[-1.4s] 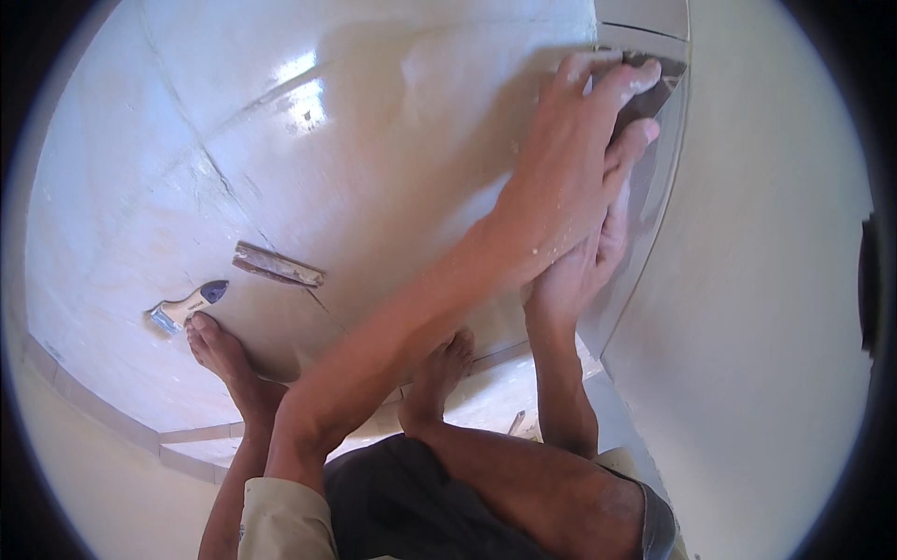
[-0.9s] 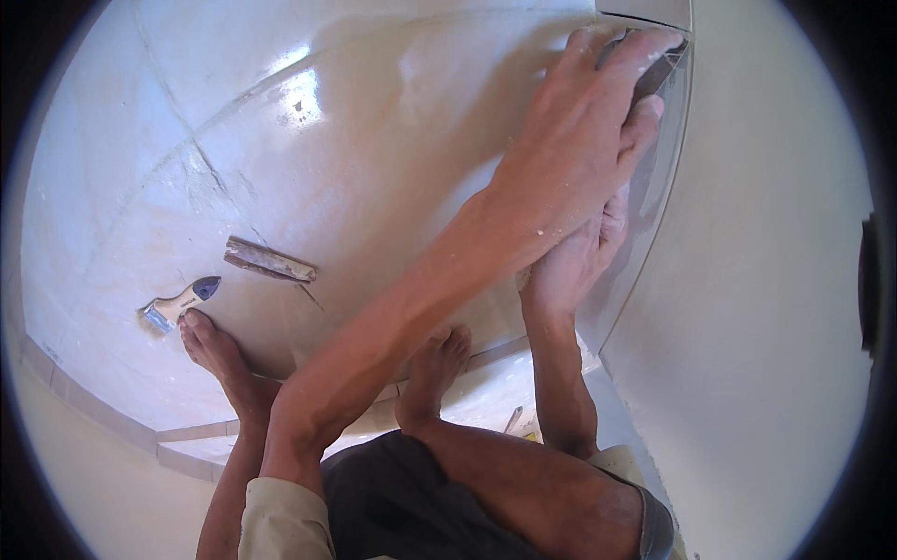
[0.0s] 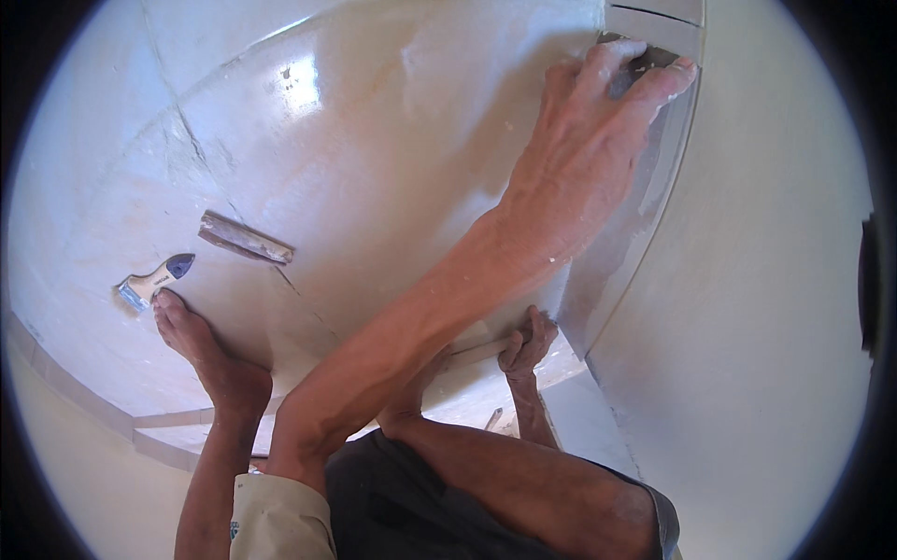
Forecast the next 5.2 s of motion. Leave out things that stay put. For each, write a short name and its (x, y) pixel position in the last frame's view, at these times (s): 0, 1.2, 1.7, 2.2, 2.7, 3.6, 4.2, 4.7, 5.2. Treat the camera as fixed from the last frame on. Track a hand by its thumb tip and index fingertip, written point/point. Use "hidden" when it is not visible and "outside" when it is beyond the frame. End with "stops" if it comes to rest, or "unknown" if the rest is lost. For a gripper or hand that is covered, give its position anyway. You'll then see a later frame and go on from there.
putty knife with yellow handle: (631, 81) (620, 165) (601, 214) (580, 282) (584, 278) (600, 255) (616, 232) (611, 221) (614, 198)
left hand: (625, 128)/(681, 86) (608, 202)/(670, 166) (589, 246)/(649, 215) (594, 296)/(607, 251) (598, 295)/(616, 254) (615, 271)/(631, 226) (626, 249)/(641, 203) (628, 250)/(635, 194) (636, 218)/(639, 157)
right hand: (514, 332)/(533, 310) (517, 334)/(535, 309) (515, 334)/(537, 312) (535, 322)/(560, 301) (534, 308)/(565, 289) (543, 291)/(576, 272) (539, 278)/(579, 255) (546, 270)/(584, 250) (548, 257)/(588, 228)

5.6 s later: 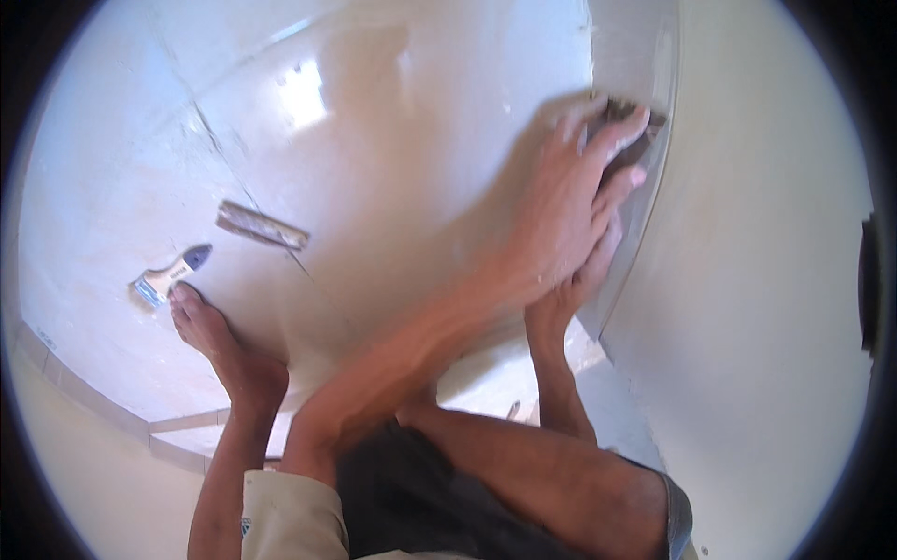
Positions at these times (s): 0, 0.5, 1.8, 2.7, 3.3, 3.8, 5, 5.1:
putty knife with yellow handle: (617, 164) (620, 130) (617, 157) (613, 198) (604, 183) (621, 193) (639, 165) (642, 161)
left hand: (642, 168)/(638, 110) (652, 134)/(644, 76) (647, 169)/(643, 110) (634, 221)/(632, 164) (633, 194)/(629, 135) (644, 209)/(643, 153) (660, 180)/(662, 123) (660, 176)/(661, 118)
right hand: (560, 218)/(597, 190) (568, 190)/(605, 160) (569, 218)/(605, 183) (558, 265)/(593, 232) (568, 241)/(591, 212) (577, 248)/(603, 221) (588, 221)/(614, 193) (591, 219)/(616, 189)

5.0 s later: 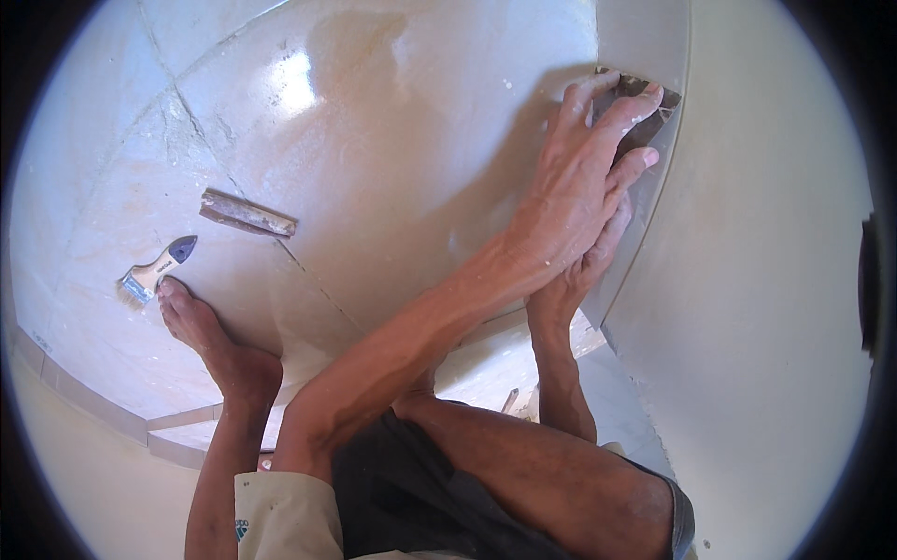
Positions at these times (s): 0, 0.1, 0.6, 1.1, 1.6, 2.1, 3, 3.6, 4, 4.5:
putty knife with yellow handle: (626, 143) (629, 138) (605, 153) (490, 209) (476, 220) (479, 244) stops
folded strip of sandpaper: (248, 214) (248, 214) (248, 214) (248, 214) (274, 210) (619, 325) (628, 179) (644, 163) (642, 191) (668, 124)
left hand: (648, 157)/(649, 99) (649, 153)/(649, 94) (610, 158)/(621, 113) (180, 186)/(113, 195) (293, 207)/(271, 173) (626, 333)/(640, 305) (619, 201)/(642, 169) (663, 258)/(659, 180) (680, 274)/(664, 169) (705, 262)/(680, 131)
right hand: (573, 201)/(601, 171) (576, 198)/(603, 167) (559, 223)/(582, 187) (494, 254)/(502, 226) (456, 281)/(471, 249) (648, 340)/(664, 308) (481, 336)/(487, 323) (478, 346)/(483, 324) (480, 351)/(482, 330) (481, 353)/(483, 335)

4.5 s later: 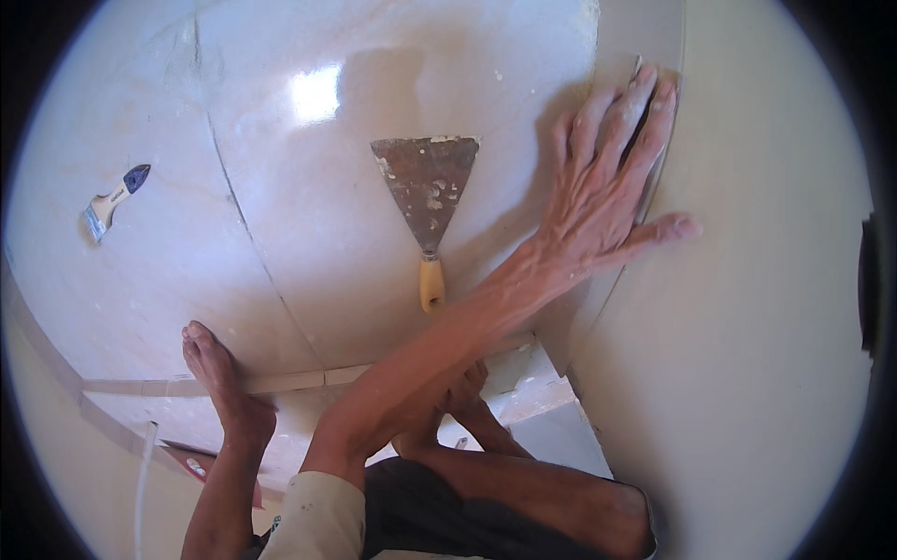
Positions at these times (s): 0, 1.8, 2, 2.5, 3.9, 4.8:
folded strip of sandpaper: (639, 116) (645, 59) (637, 109) (631, 140) (633, 147) (608, 234)
left hand: (683, 266)/(651, 121) (715, 186)/(666, 24) (694, 249)/(663, 79) (674, 295)/(655, 125) (671, 297)/(652, 141) (645, 342)/(630, 208)
right hand: (428, 376)/(434, 356) (428, 368)/(425, 347) (427, 370)/(426, 356) (425, 379)/(431, 369) (420, 378)/(424, 360) (409, 381)/(412, 349)

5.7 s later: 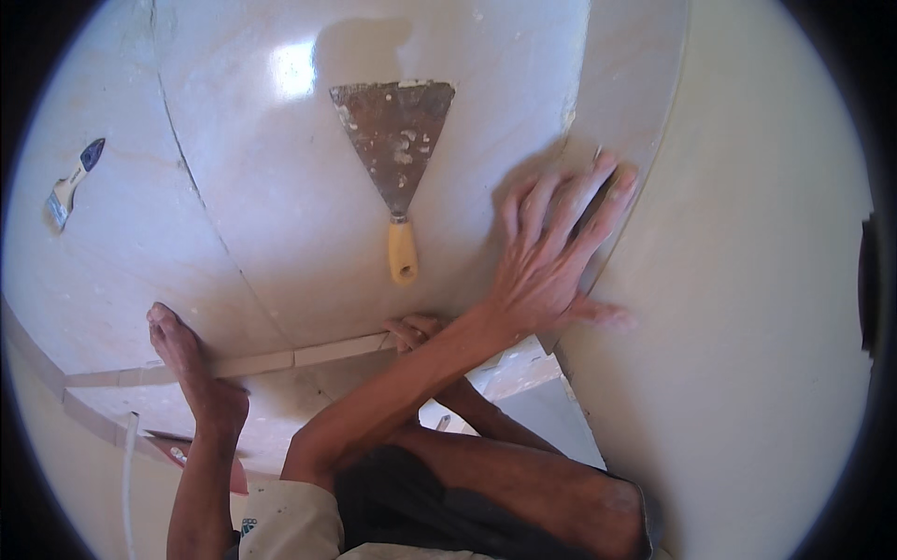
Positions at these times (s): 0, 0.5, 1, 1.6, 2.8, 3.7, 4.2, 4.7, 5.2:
putty knife with yellow handle: (397, 174) (397, 174) (397, 174) (382, 144) (509, 340) (512, 325) (517, 320) (519, 303) (519, 304)
folded strip of sandpaper: (597, 193) (587, 224) (586, 225) outside hidden outside stops
left hand: (633, 329)/(619, 181) (622, 344)/(611, 211) (614, 311)/(609, 212) outside (423, 17)/outside (521, 349)/(543, 316) (525, 343)/(547, 313) (533, 328)/(549, 291) (530, 325)/(546, 288)
right hand: (386, 353)/(387, 318) (396, 339)/(386, 321) (394, 334)/(387, 317) (347, 228)/(377, 169) (496, 362)/(504, 337) (492, 350)/(507, 326) (496, 348)/(511, 324) (499, 336)/(514, 310) (496, 342)/(515, 316)

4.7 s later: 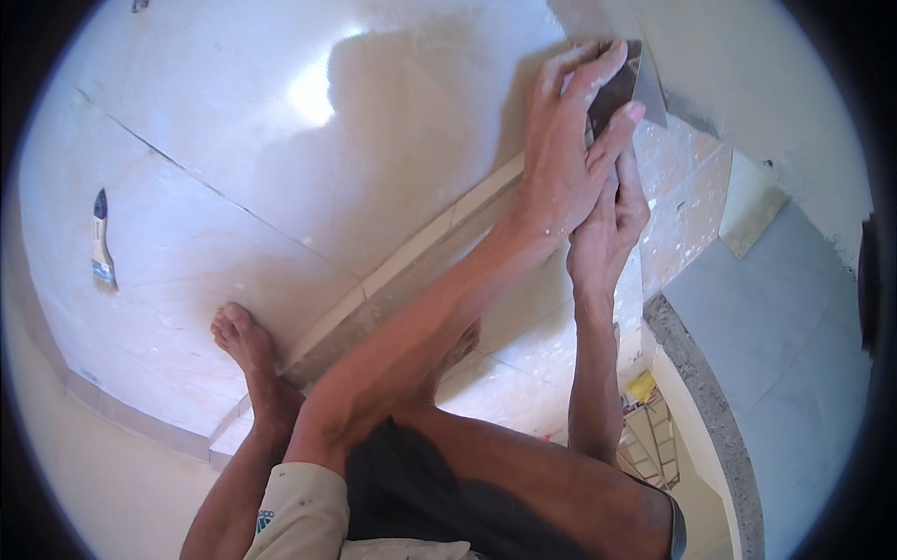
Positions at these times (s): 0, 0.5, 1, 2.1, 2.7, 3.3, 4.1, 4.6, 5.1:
putty knife with yellow handle: (607, 109) (604, 106) (599, 96) (627, 143) (628, 149) (618, 132) (615, 120) (610, 109) (608, 99)
left hand: (635, 119)/(616, 58) (628, 114)/(609, 55) (623, 103)/(593, 50) (646, 146)/(626, 96) (652, 153)/(630, 100) (646, 137)/(625, 85) (648, 123)/(620, 73) (645, 110)/(614, 58) (640, 98)/(605, 48)
right hand: (607, 158)/(609, 126) (604, 161)/(611, 125) (598, 170)/(596, 135) (626, 202)/(632, 166) (627, 211)/(629, 175) (617, 193)/(625, 154) (616, 183)/(620, 146) (612, 174)/(618, 135) (609, 165)/(614, 129)

